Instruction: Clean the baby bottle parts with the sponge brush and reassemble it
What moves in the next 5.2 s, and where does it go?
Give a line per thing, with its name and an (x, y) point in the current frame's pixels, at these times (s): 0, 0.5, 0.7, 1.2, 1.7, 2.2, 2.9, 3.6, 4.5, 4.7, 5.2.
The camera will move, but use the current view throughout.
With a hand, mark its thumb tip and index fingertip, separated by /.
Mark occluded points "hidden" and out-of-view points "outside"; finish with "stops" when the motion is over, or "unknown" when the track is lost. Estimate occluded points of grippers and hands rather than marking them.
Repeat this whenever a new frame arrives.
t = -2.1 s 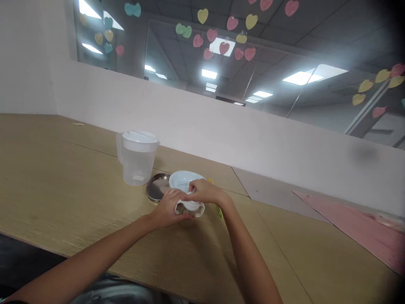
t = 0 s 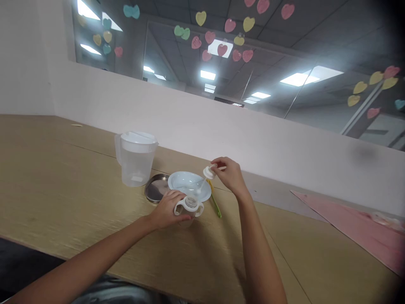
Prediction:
white screw collar ring: (209, 173) (192, 187) (188, 187) (189, 187) (203, 183) (204, 197) (212, 199) hidden hidden hidden (179, 186)
clear silicone nipple: (212, 167) (195, 182) (193, 183) (193, 183) (207, 180) hidden hidden hidden hidden hidden (181, 179)
thin straw with white weight: (201, 186) (185, 192) (184, 191) (181, 190) (193, 188) hidden hidden (194, 185) (189, 188) (189, 187) hidden
right hand: (214, 167)/(211, 164) (196, 179)/(195, 179) (192, 181)/(192, 181) (192, 180)/(192, 179) (206, 178)/(202, 173) (191, 187)/(189, 186) (196, 198)/(195, 193) (207, 185)/(201, 181) (197, 184)/(202, 189) (206, 173)/(202, 176) (182, 180)/(176, 175)

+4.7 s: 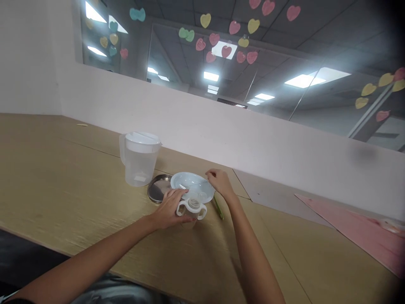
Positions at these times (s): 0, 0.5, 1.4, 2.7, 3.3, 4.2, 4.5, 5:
translucent lidded pitcher: (140, 159) (140, 159) (140, 159) (140, 159) (140, 159) (142, 157) (144, 157) (158, 162)
white screw collar ring: hidden (182, 187) (175, 189) (180, 188) (181, 190) (190, 196) stops
clear silicone nipple: hidden (184, 180) (183, 184) (193, 187) hidden hidden hidden hidden
left hand: (192, 219)/(189, 191) (182, 197)/(180, 180) (180, 195)/(178, 180) (182, 196)/(180, 181) (183, 198)/(181, 181) (152, 173)/(134, 161) (152, 173)/(126, 157) (156, 177)/(143, 159)
right hand: (209, 174)/(204, 178) (186, 181)/(179, 176) (183, 189)/(178, 184) (194, 186)/(194, 184) (185, 186)/(180, 184) (200, 187)/(197, 189) (229, 201)/(224, 203) (226, 202)/(223, 203)

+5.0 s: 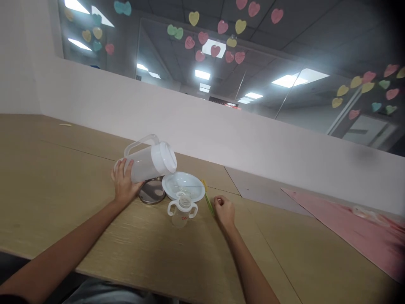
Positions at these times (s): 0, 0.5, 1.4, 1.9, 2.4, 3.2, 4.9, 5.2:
translucent lidded pitcher: (148, 162) (148, 164) (146, 157) (137, 158) (130, 159) stops
yellow sponge brush with green handle: (209, 198) (209, 198) (209, 198) (209, 198) (212, 195) (216, 189) (197, 188) (196, 187)
thin straw with white weight: (188, 187) (188, 187) (188, 187) (188, 187) (188, 187) (191, 190) (146, 184) (147, 193)
left hand: (146, 177)/(131, 160) (146, 178)/(134, 161) (148, 179)/(123, 159) unknown
right hand: (216, 198)/(213, 200) (217, 200)/(214, 202) (214, 200)/(211, 203) (209, 198)/(209, 206) (212, 200)/(210, 204) (214, 199)/(211, 198) (206, 200)/(206, 201) (206, 200)/(206, 201)

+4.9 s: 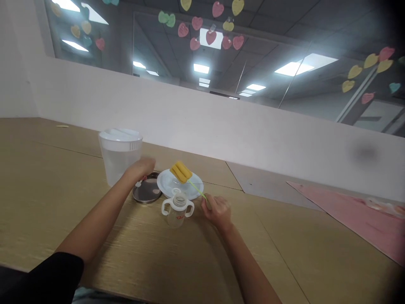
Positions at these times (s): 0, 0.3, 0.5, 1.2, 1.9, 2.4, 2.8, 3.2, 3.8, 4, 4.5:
yellow sponge brush with green handle: (192, 184) (192, 184) (193, 183) (202, 177) (199, 180) (197, 181) (196, 182) (196, 182) (194, 184) (194, 183) (200, 180)
thin straw with white weight: (140, 182) (142, 191) hidden hidden (144, 190) (144, 190) (144, 190) (144, 190) (144, 190) (144, 190) hidden
clear plastic bottle cap: (173, 183) (173, 183) (173, 183) (178, 169) (175, 170) (148, 176) (145, 179) (147, 178) (147, 180) (147, 180) hidden
left hand: (155, 169)/(152, 171) (156, 183)/(154, 182) (169, 175)/(170, 174) (177, 163)/(181, 160) (172, 164)/(175, 163) (150, 173)/(154, 170) (154, 176)/(152, 176) (149, 182)/(156, 171) unknown

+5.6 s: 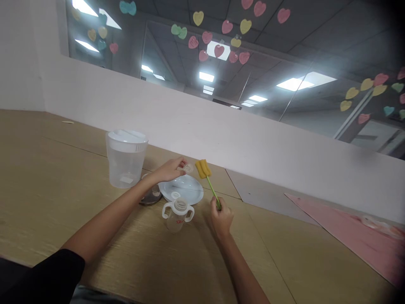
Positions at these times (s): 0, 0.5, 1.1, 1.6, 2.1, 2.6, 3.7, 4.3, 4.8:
yellow sponge brush with green handle: (209, 182) (203, 183) (204, 184) (205, 182) (206, 179) (204, 183) (202, 183) stops
white screw collar ring: (176, 196) (176, 196) (176, 196) (176, 196) (176, 196) (176, 196) (176, 196) (175, 195) (181, 174)
clear silicone nipple: (188, 168) (188, 164) (189, 167) (188, 167) (188, 169) (184, 176) hidden hidden hidden
left hand: (185, 172)/(188, 166) (186, 168)/(189, 163) (186, 170)/(189, 164) (185, 170)/(187, 165) (185, 174)/(187, 168) (185, 173)/(182, 172) unknown

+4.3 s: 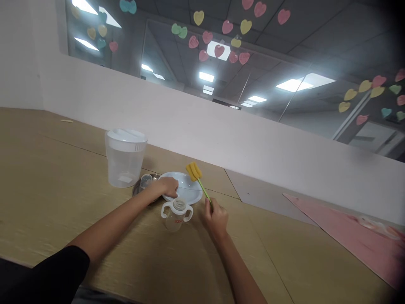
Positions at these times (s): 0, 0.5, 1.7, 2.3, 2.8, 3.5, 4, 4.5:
clear baby bottle with white handles: (176, 216) (176, 216) (176, 216) (176, 216) (176, 216) (175, 216) (183, 203) (175, 172)
white screw collar ring: (174, 195) (180, 174) (151, 182) (151, 194) (152, 194) stops
left hand: (176, 197)/(174, 197) (182, 177)/(181, 173) (156, 181)/(152, 178) (155, 197)/(155, 191) (157, 195)/(155, 192) (181, 215)/(189, 200) (178, 206)/(192, 192) (174, 174)/(185, 163)

